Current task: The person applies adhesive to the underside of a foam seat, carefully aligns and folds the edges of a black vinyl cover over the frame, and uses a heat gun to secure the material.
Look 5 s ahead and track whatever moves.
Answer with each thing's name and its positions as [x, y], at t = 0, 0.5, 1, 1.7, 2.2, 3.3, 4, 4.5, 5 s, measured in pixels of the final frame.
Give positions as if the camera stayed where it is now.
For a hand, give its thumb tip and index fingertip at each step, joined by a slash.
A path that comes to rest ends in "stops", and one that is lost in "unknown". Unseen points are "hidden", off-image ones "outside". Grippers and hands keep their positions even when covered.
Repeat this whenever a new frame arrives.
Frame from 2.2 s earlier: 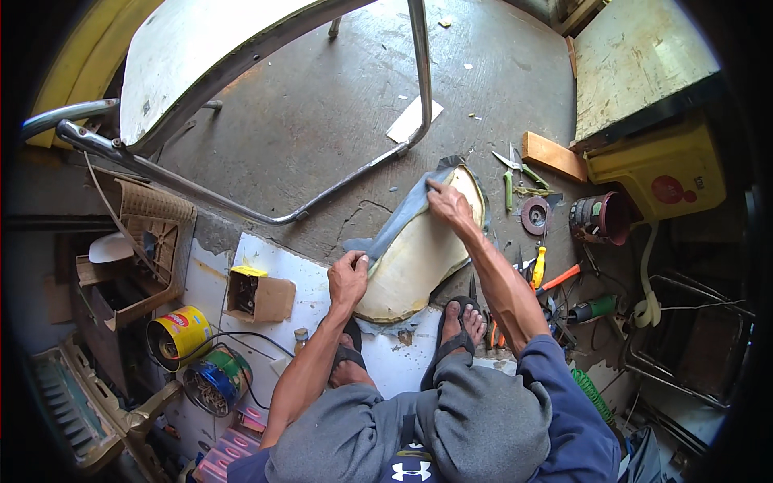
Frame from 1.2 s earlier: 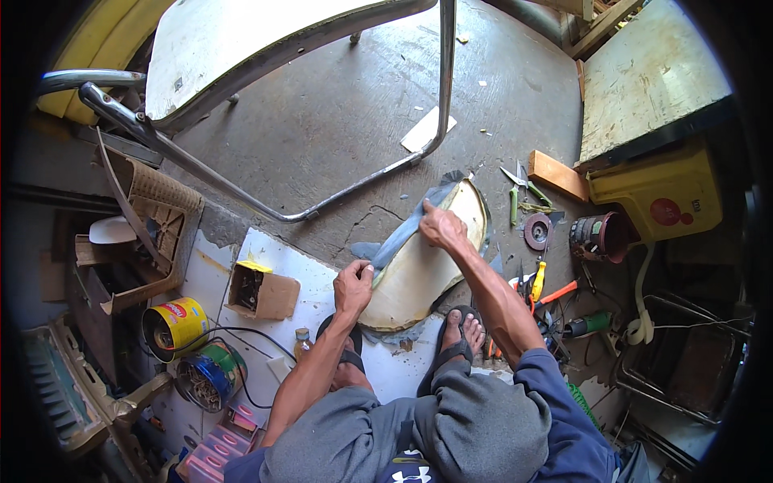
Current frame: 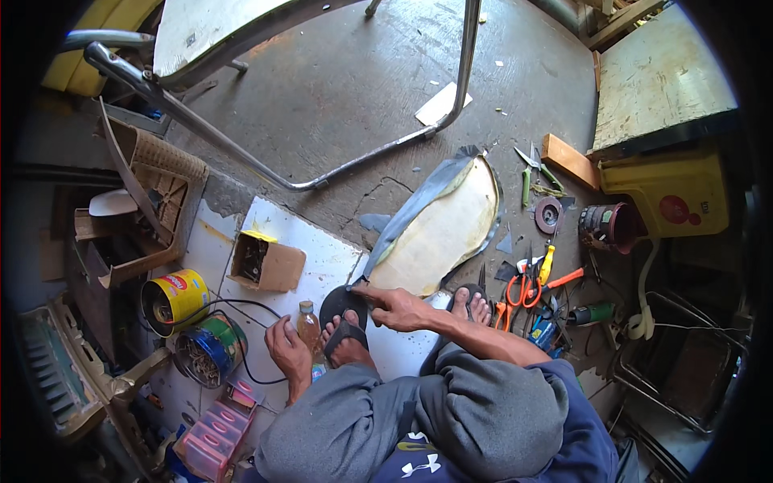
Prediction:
left hand: [297, 325]/[282, 318] [328, 338]/[300, 325] [319, 336]/[289, 323] [431, 297]/[438, 280] [437, 310]/[443, 296] [375, 280]/[372, 288] [347, 280]/[338, 267] [352, 271]/[347, 271] [405, 243]/[408, 222]
right hand: [378, 312]/[354, 285] [347, 327]/[329, 295] [392, 302]/[370, 283] [467, 286]/[459, 263] [458, 283]/[447, 262] [468, 287]/[469, 261] [485, 203]/[495, 181] [422, 255]/[421, 221] [504, 175]/[513, 157]

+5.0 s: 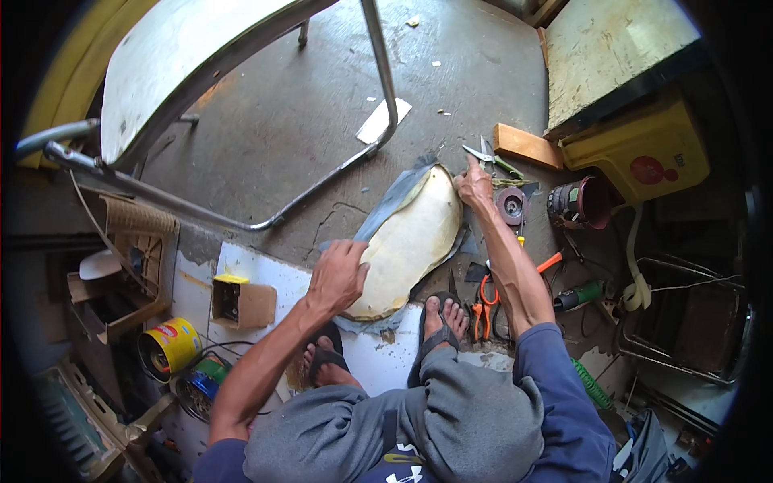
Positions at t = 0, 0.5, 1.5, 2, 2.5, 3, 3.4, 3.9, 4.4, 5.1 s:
foam seat pad with vinyl cover: [403, 245] [410, 244] [425, 257] [426, 257] [426, 257] [424, 258] [423, 257] [421, 259] [414, 260] [413, 260]
left hand: [364, 265]/[364, 244] [434, 189]/[417, 189] [444, 201]/[426, 206] [445, 203]/[429, 206] [445, 205]/[428, 208] [443, 205]/[427, 210] [443, 204]/[427, 212] [446, 220]/[456, 198] [450, 232]/[451, 206] [455, 237]/[451, 211]
right hand: [461, 176]/[469, 156] [458, 182]/[464, 164] [460, 191]/[469, 171] [463, 192]/[474, 173] [462, 198]/[473, 171] [452, 207]/[461, 180] [452, 214]/[464, 186] [447, 221]/[467, 195] [457, 198]/[470, 177] [450, 196]/[463, 176]

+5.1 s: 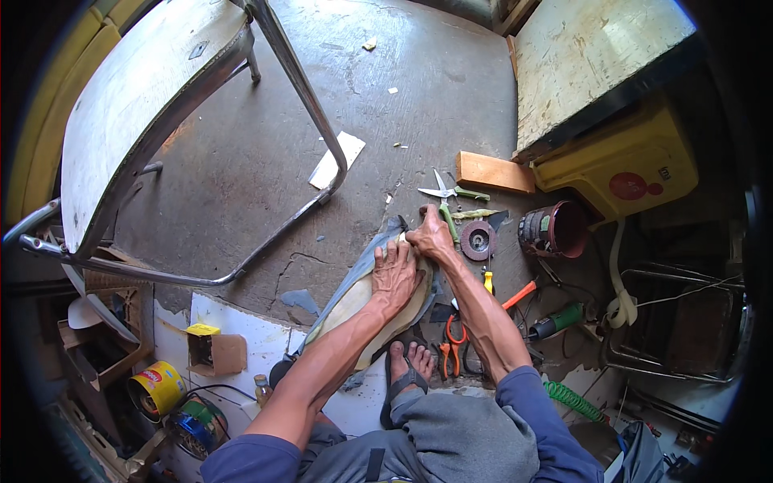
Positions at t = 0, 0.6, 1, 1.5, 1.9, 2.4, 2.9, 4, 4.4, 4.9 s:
foam seat pad with vinyl cover: [376, 302] [374, 303] [374, 304] [374, 303] [373, 302] [373, 305] [374, 301] [366, 306] [360, 311] [349, 324]
left hand: [419, 274]/[414, 248] [418, 271]/[416, 245] [417, 276]/[416, 247] [417, 278]/[415, 249] [423, 256]/[422, 252] [415, 260]/[416, 253] [413, 264]/[410, 256] [348, 264]/[340, 261] [339, 277]/[333, 276] [262, 379]/[245, 364]
right hand: [412, 232]/[425, 209] [440, 265]/[442, 238] [434, 263]/[431, 234] [429, 259]/[434, 234] [431, 259]/[442, 236] [424, 266]/[430, 238] [433, 266]/[447, 227] [441, 269]/[455, 250] [378, 283]/[360, 253] [346, 330]/[346, 312]

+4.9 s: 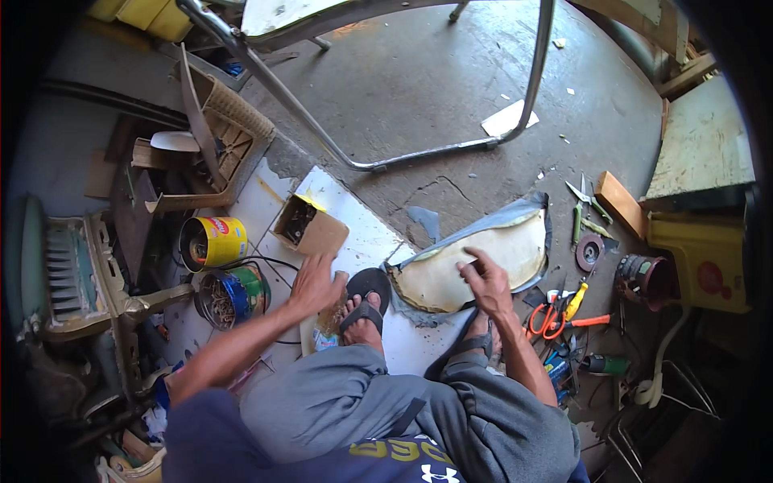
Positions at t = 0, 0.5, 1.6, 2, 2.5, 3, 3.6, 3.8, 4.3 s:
foam seat pad with vinyl cover: [471, 262] [471, 262] [466, 259] [475, 257] [474, 255] [473, 247] stops
small plastic bottle of amber adhesive: [327, 320] [345, 303] [311, 294] [311, 294] [311, 294] [310, 299] [310, 305] [319, 306] [327, 308]
left hand: [344, 277]/[333, 255] [353, 313]/[338, 307] [454, 224]/[446, 228] [476, 224]/[472, 229] [469, 220]/[469, 225] [464, 213]/[462, 213] [337, 304]/[311, 290] [342, 305]/[320, 299] [346, 306]/[329, 305]
right hand: [459, 266]/[464, 252] [364, 294]/[362, 272] [502, 241]/[504, 218] [484, 256]/[489, 228] [472, 255]/[481, 223] [443, 277]/[437, 249] [380, 291]/[370, 267] [361, 299]/[353, 272] [361, 304]/[352, 281]

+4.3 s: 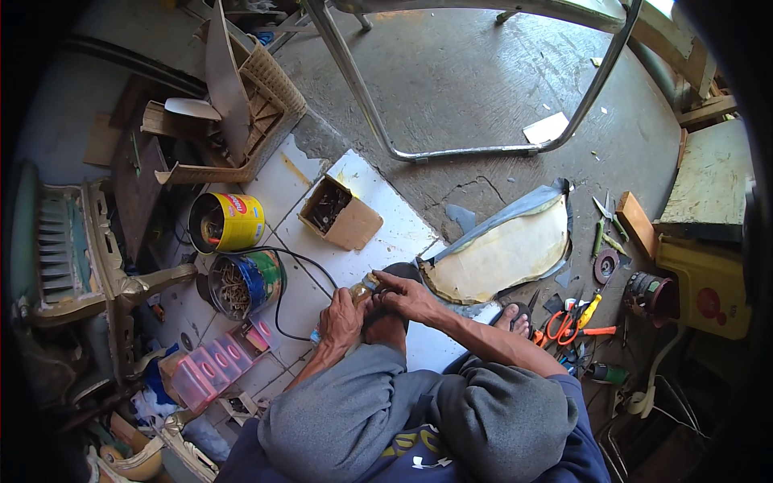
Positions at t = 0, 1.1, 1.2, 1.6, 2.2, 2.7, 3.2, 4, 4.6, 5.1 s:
foam seat pad with vinyl cover: [500, 250] [497, 250] [491, 247] [495, 250] [499, 249] [499, 236] stops
small plastic bottle of amber adhesive: [350, 302] hidden hidden hidden hidden hidden [347, 314] [354, 307] [317, 310] [317, 310]
left hand: [368, 300]/[348, 297] [462, 236]/[459, 224] [498, 213]/[489, 208] [520, 200]/[518, 199] [516, 192]/[513, 194] [355, 290]/[335, 271] [363, 319]/[343, 301] [368, 309]/[348, 302] [436, 254]/[427, 242] [441, 237]/[438, 237]
right hand: [386, 300]/[375, 274] [546, 212]/[544, 195] [547, 210]/[546, 193] [538, 219]/[540, 199] [485, 251]/[478, 226] [443, 279]/[435, 252] [385, 313]/[372, 291] [384, 311]/[367, 291] [467, 248]/[467, 227] [465, 254]/[471, 223]

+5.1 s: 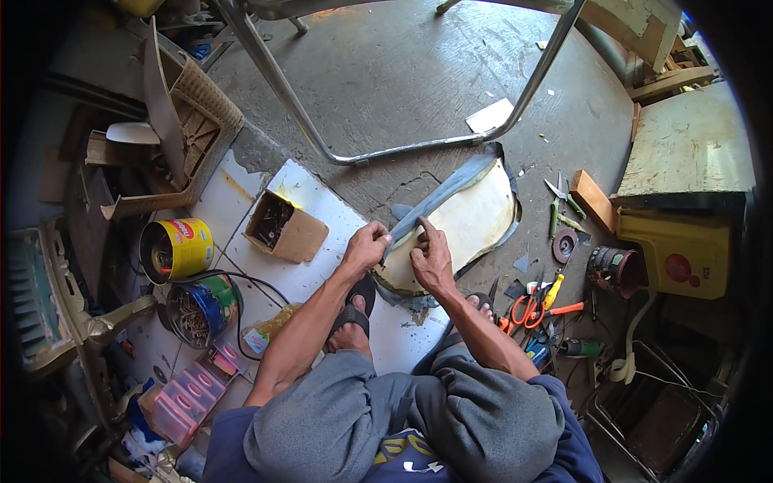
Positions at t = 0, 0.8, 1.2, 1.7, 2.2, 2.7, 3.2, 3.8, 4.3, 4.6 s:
foam seat pad with vinyl cover: [449, 229] [448, 222] [458, 239] [491, 217] [515, 209] [462, 213] [470, 235] [461, 228] [455, 236] [453, 255]
left hand: [391, 238]/[388, 237] [392, 240]/[391, 241] [442, 301]/[440, 298] [541, 219]/[611, 228] [610, 226]/[636, 221] [447, 304]/[489, 277] [448, 297]/[500, 315] [417, 327]/[457, 335] [417, 344]/[447, 330] [446, 372]/[437, 373]
right hand: [417, 252]/[420, 220] [413, 268]/[408, 245] [491, 247]/[485, 246] [524, 212]/[511, 201] [702, 264]/[626, 219] [609, 321]/[636, 278] [620, 302]/[645, 293] [616, 305]/[631, 289] [597, 312]/[607, 303] [549, 337]/[562, 329]

